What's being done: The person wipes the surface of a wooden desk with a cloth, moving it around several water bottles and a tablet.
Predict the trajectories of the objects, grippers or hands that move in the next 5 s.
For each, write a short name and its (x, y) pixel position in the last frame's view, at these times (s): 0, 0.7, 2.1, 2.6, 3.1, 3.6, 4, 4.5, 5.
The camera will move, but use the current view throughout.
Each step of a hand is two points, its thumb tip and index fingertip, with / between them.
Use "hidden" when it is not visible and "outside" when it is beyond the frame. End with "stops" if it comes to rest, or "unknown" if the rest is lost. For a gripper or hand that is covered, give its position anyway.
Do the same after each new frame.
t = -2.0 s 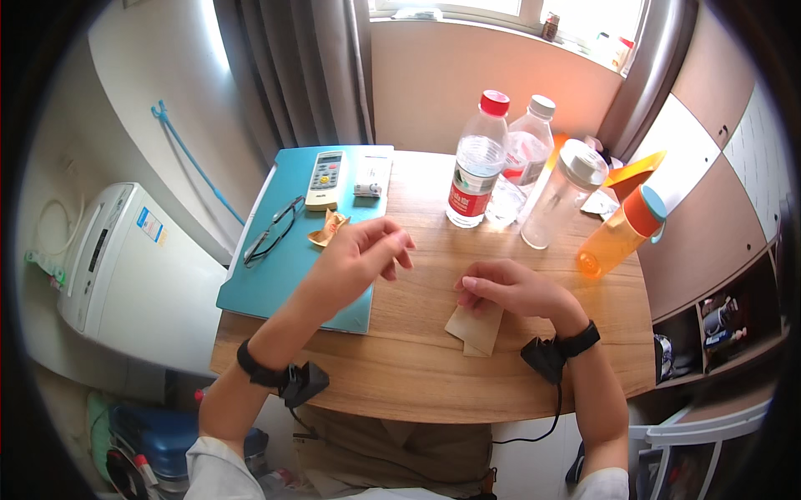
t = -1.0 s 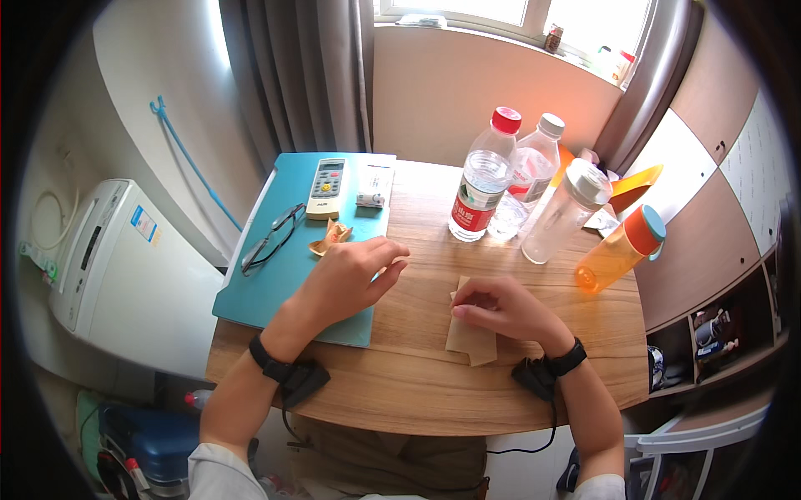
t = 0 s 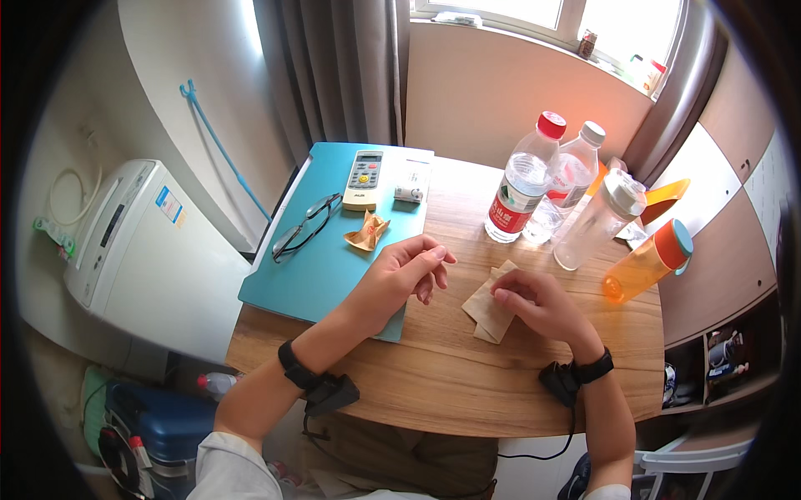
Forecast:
folded beige paper napkin: (492, 304) (477, 311) (447, 266) (506, 364) stops
left hand: (440, 250)/(450, 264) (486, 358)/(497, 347) (456, 321)/(450, 281) (475, 407)/(482, 385) (507, 443)/(536, 428) outside outside/(582, 491) (513, 256)/(519, 247) (552, 216)/(552, 207)
right hand: (500, 297)/(494, 293) (503, 287)/(487, 293) (507, 275)/(504, 281) (506, 277)/(504, 284) (504, 277)/(503, 284) (498, 280)/(496, 285) (499, 280)/(498, 285) (501, 286)/(498, 286) (394, 396)/(389, 340)

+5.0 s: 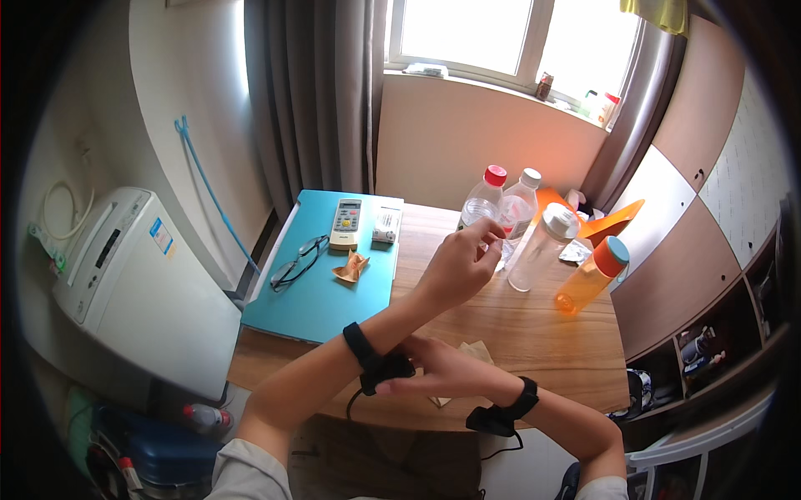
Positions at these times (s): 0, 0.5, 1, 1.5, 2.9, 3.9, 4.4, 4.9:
folded beige paper napkin: (468, 357) (468, 357) (468, 357) (468, 357) (494, 401) (475, 405) (517, 403) (438, 392)
left hand: (500, 246)/(501, 239) (482, 291)/(490, 275) (494, 340)/(507, 309) (509, 449)/(536, 396) (439, 336)/(433, 331) (456, 381)/(450, 379) (460, 468)/(453, 461) (459, 473)/(446, 466)
right hand: (384, 392)/(376, 351) (385, 388)/(381, 366) (387, 389)/(388, 361) (383, 390)/(379, 350) (487, 433)/(502, 391) (473, 432)/(478, 389) (501, 432)/(519, 395) (448, 426)/(439, 394)

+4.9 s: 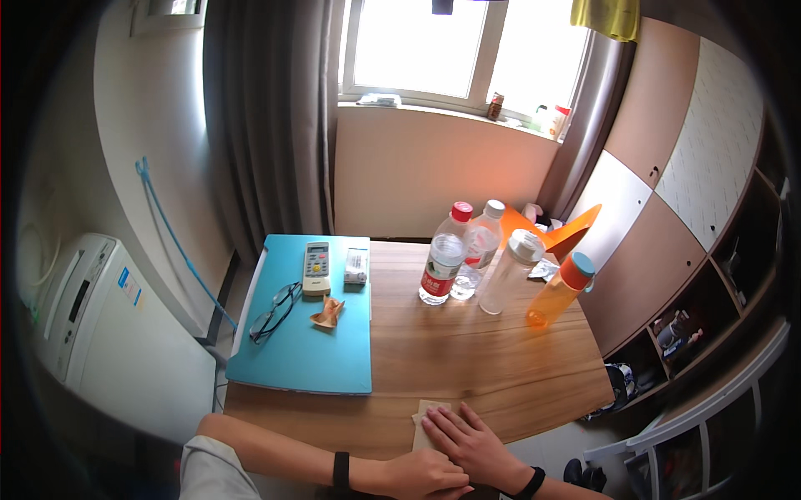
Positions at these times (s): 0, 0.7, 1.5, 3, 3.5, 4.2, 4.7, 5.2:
folded beige paper napkin: (428, 422) (462, 403) (458, 403) (492, 383) (440, 402) (446, 399) (427, 399) (491, 375)
left hand: (464, 492)/(450, 488) (471, 445)/(463, 450) (470, 438)/(458, 447) (472, 448)/(459, 453) (473, 445)/(460, 449) (472, 446)/(458, 450) stops
right hand: (442, 451)/(428, 423) (463, 444)/(464, 406) (457, 447)/(459, 407) (483, 408)/(497, 372) (449, 447)/(441, 408) (451, 442)/(446, 405) (434, 444)/(426, 404) (483, 396)/(497, 364)

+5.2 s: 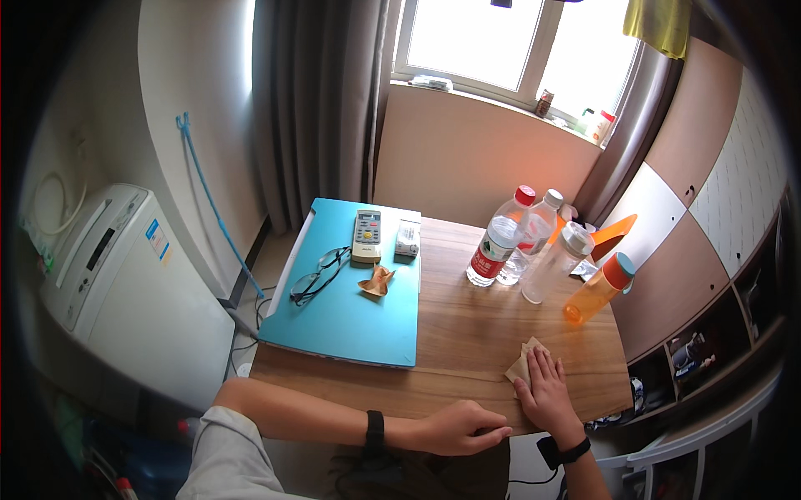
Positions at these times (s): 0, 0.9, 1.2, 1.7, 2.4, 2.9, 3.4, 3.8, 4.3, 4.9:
folded beige paper napkin: (524, 364) (499, 381) (483, 381) (502, 374) (523, 371) (543, 363) (498, 368) (521, 344) (474, 328) (548, 352)
right hand: (516, 383)/(532, 353) (494, 408)/(507, 371) (480, 416)/(484, 378) (497, 397)/(512, 362) (516, 391)/(531, 360) (536, 379)/(552, 353) (492, 393)/(505, 357) (517, 360)/(532, 330) (471, 345)/(483, 315) (541, 362)/(555, 340)

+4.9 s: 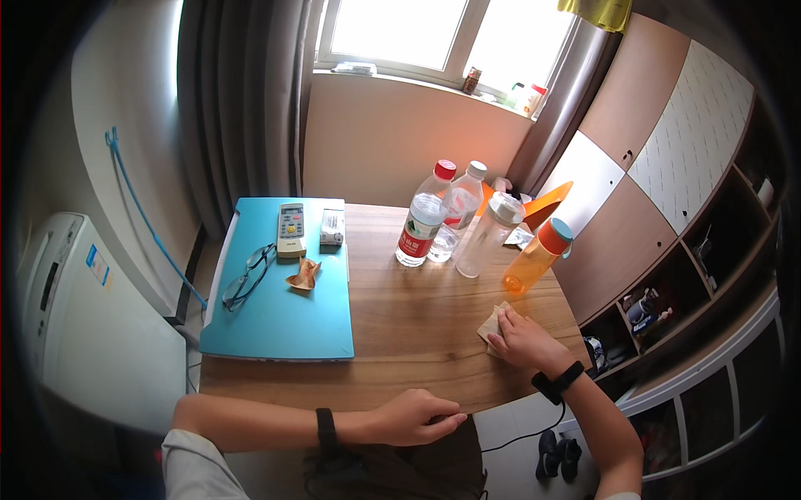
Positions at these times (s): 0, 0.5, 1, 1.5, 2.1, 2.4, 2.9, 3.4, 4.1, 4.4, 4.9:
folded beige paper napkin: (494, 325) (400, 362) (548, 331) (502, 345) (531, 341) (519, 345) (497, 350) (441, 387) (426, 381) (475, 389) (401, 379)
left hand: (462, 421)/(442, 425) (453, 450)/(425, 447) (454, 446)/(428, 445) (455, 444)/(426, 441) (459, 445)/(432, 442) (459, 446)/(433, 443) (458, 444)/(435, 443) (456, 436)/(437, 438) (453, 416)/(443, 420) (457, 422)/(442, 425) (457, 420)/(431, 424)
right hand: (488, 336)/(500, 313) (403, 383)/(401, 345) (544, 335)/(555, 322) (500, 359)/(506, 332) (528, 351)/(537, 328) (521, 357)/(529, 332) (498, 364)/(505, 335) (447, 422)/(439, 385) (432, 424)/(424, 397) (472, 414)/(472, 380) (421, 423)/(402, 393)

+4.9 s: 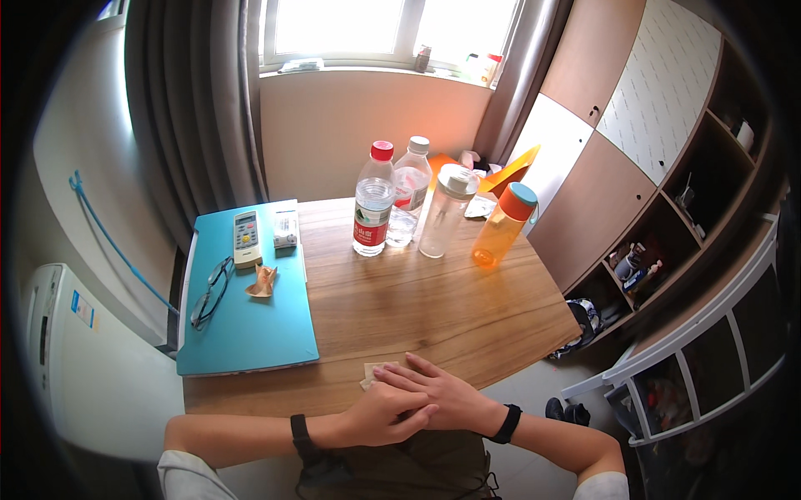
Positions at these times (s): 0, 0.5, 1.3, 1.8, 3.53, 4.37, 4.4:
folded beige paper napkin: (377, 374) (406, 372) (384, 372) (453, 375) (362, 406) (373, 396) (369, 399)
left hand: (434, 411)/(409, 418) (430, 414)/(419, 419) (435, 412)/(418, 417) (434, 414)/(419, 420) outside outside/(433, 494) outside/(432, 494)
right hand: (404, 416)/(379, 388) (424, 410)/(409, 376) (407, 414)/(386, 383) (455, 404)/(450, 365) (386, 430)/(361, 392) (394, 416)/(379, 375) (389, 422)/(371, 382)

